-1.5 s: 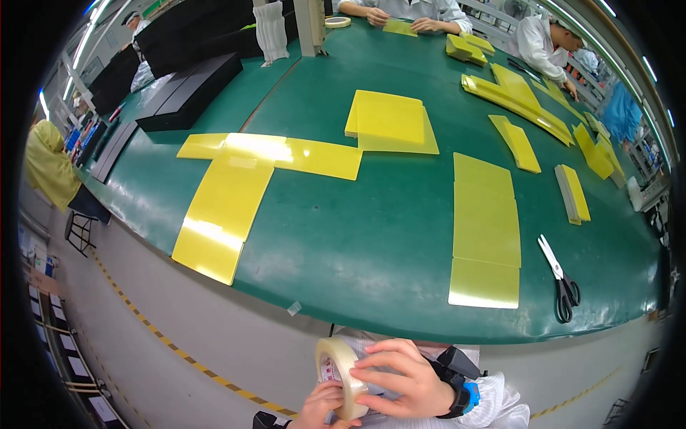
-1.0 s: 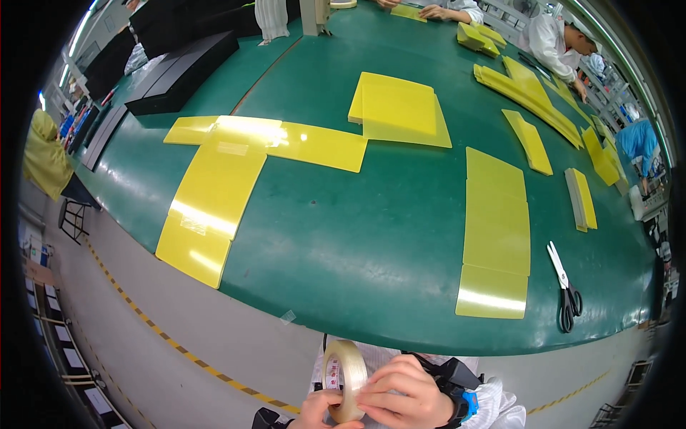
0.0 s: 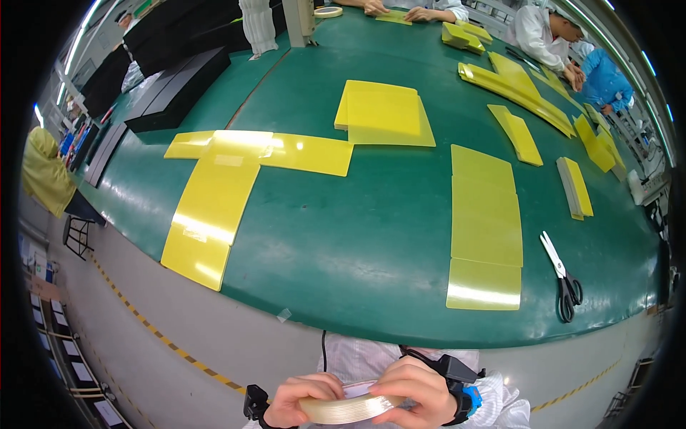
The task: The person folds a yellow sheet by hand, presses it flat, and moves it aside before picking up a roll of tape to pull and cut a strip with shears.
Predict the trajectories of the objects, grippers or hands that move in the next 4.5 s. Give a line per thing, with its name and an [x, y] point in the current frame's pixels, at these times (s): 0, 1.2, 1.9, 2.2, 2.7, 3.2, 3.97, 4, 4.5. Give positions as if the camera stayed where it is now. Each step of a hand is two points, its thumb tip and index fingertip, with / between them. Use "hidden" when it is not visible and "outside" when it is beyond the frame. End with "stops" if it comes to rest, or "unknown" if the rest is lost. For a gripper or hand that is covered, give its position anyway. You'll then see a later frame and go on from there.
roll of clear filament tape: [350, 408] hidden [344, 360] [365, 370] [368, 368] [363, 362] [382, 347] stops
left hand: [296, 417]/[331, 398] [236, 369]/[276, 378] [282, 345]/[300, 365] [314, 372]/[361, 338] [351, 390]/[370, 338] [360, 376]/[370, 330] [404, 389]/[395, 374] [404, 389]/[397, 373] [401, 387]/[402, 365]
right hand: [373, 417]/[371, 388] [370, 424]/[351, 395] [367, 423]/[400, 368] outside/[394, 392] [389, 428]/[399, 393] [393, 404]/[386, 374] [426, 368]/[440, 337] [427, 368]/[440, 339] [425, 364]/[439, 351]

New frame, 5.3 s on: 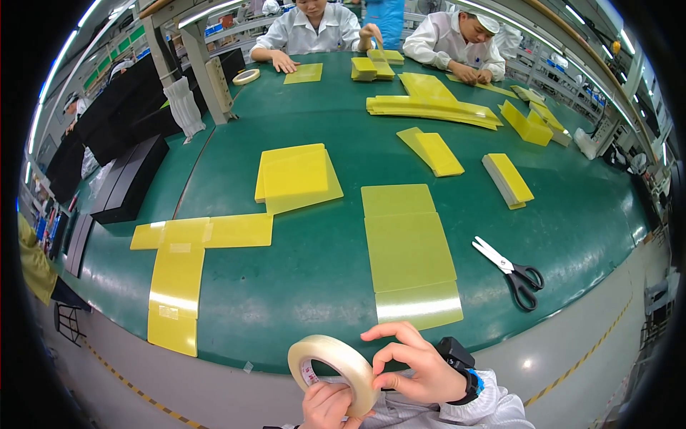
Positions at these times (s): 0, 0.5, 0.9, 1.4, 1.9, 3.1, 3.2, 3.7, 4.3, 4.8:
roll of clear filament tape: [332, 376] [331, 378] [333, 375] [321, 408] [322, 410] [326, 400] [327, 400] [329, 402] [320, 396] [334, 407]
black-handled scissors: [508, 268] [508, 268] [508, 268] [508, 268] [508, 268] [508, 268] [508, 268] [508, 268] [508, 270] [538, 283]
left hand: [366, 410]/[356, 392] [363, 411]/[352, 398] [373, 405]/[356, 392] outside/[345, 422] outside/[342, 426] [339, 418]/[332, 399] [339, 417]/[332, 399] [338, 412]/[339, 404] [325, 412]/[329, 405] [338, 412]/[340, 411]
right hand: [372, 385]/[379, 370] [373, 379]/[378, 367] [370, 378]/[379, 371] [341, 409]/[337, 393] [336, 403]/[339, 396] [326, 375]/[320, 368] [325, 373]/[320, 366] [326, 364]/[327, 351] [524, 286]/[529, 275] [543, 313]/[544, 298]

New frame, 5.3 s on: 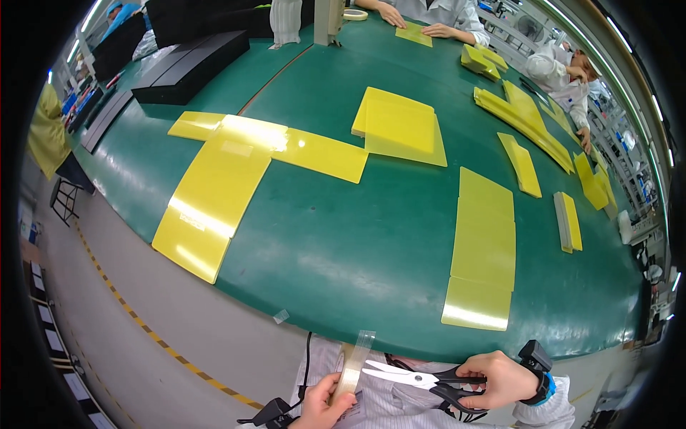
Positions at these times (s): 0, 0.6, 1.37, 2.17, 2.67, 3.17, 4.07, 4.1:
roll of clear filament tape: [347, 378] [346, 379] [346, 381] [345, 381] [346, 382] [344, 382] [381, 388] [381, 388]
black-handled scissors: [427, 381] [415, 378] [412, 376] [410, 376] [411, 376] [408, 390] [420, 355] [411, 354]
left hand: [351, 391]/[351, 383] [354, 393]/[352, 376] [353, 394]/[352, 378] [353, 395]/[351, 377] [353, 395]/[351, 376] [350, 401]/[349, 391] [383, 421]/[385, 387] [382, 421]/[384, 386]
right hand: [461, 403]/[459, 378] [449, 404]/[449, 378] [445, 403]/[446, 376] [445, 399]/[446, 376] [447, 399]/[447, 380] [446, 408]/[447, 392] [428, 391]/[450, 369] [420, 389]/[441, 366]

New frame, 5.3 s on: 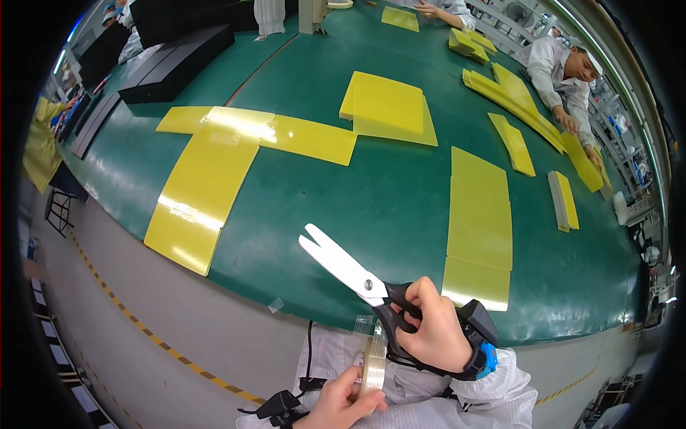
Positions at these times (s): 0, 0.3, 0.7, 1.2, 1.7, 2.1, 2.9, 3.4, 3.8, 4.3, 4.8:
black-handled scissors: [371, 287] [369, 289] [350, 318] [428, 361] [437, 361] [434, 362] [426, 361] [425, 361] stops
left hand: [380, 390]/[383, 372] [380, 387]/[381, 371] [378, 384]/[378, 370] [378, 382]/[378, 368] [373, 380]/[376, 373] stops
right hand: [390, 326]/[409, 299] [387, 325]/[407, 299] [387, 329]/[404, 310] [469, 376]/[473, 352] [474, 379]/[479, 356] [471, 380]/[477, 357] [456, 390]/[472, 356] [454, 392]/[471, 358] [453, 394]/[471, 359] [454, 392]/[468, 361] [456, 385]/[469, 362]

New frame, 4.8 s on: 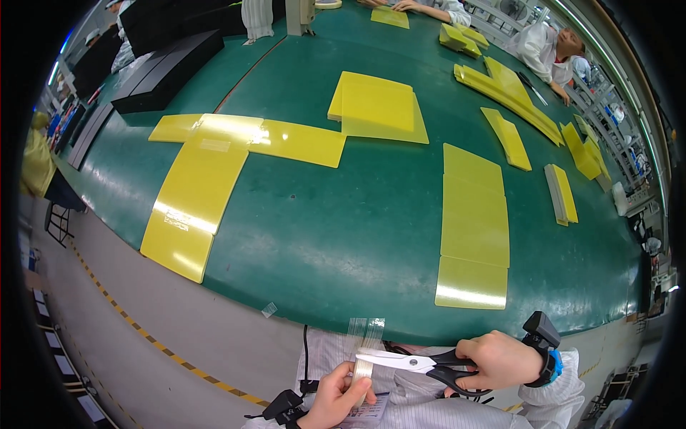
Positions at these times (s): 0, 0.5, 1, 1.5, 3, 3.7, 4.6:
roll of clear filament tape: [362, 371] [355, 367] [348, 351] [359, 359] [294, 207] hidden hidden
black-handled scissors: [417, 364] [416, 363] [416, 366] [459, 387] [547, 255] [547, 255] hidden
left hand: [367, 378]/[370, 379] [362, 376]/[365, 374] [357, 375]/[359, 376] [360, 402]/[361, 391] [314, 334]/[303, 315] [369, 298]/[368, 281] [515, 320]/[514, 310]
right hand: [454, 385]/[467, 361] [452, 380]/[459, 362] [453, 378]/[457, 361] [483, 397]/[491, 363] [552, 306]/[563, 303] [538, 299]/[554, 293] [450, 423]/[447, 422]

